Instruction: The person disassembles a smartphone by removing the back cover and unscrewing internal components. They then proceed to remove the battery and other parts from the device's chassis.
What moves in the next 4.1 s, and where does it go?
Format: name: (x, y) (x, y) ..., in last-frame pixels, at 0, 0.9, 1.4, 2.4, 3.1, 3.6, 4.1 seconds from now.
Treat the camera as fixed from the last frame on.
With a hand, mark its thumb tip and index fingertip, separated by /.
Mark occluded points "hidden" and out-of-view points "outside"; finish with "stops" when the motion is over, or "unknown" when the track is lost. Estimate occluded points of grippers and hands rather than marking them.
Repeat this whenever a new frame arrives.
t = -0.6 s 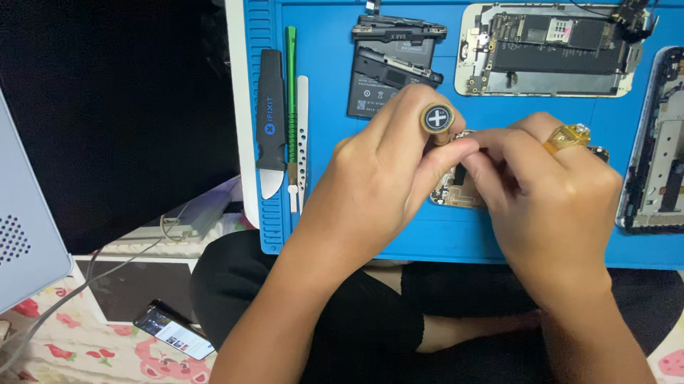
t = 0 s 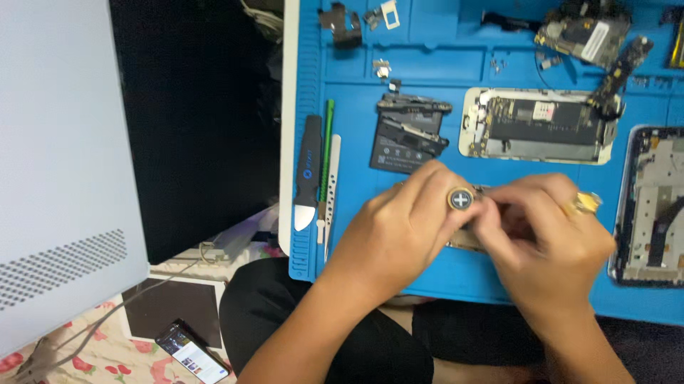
gold precision screwdriver: (461, 203) (477, 211) (472, 214) (472, 222) (235, 151) (235, 147) (283, 139)
left hand: (476, 210)/(452, 204) (469, 214)/(457, 214) (461, 211)/(452, 220) (493, 210)/(471, 218) (236, 136)/(248, 139) (232, 131)/(245, 138) (277, 126)/(298, 127)
right hand: (489, 188)/(489, 202) (504, 233)/(514, 216) (496, 238)/(505, 231) (561, 299)/(545, 258) (427, 57)/(426, 55) (400, 66)/(414, 65) (412, 51)/(422, 51)

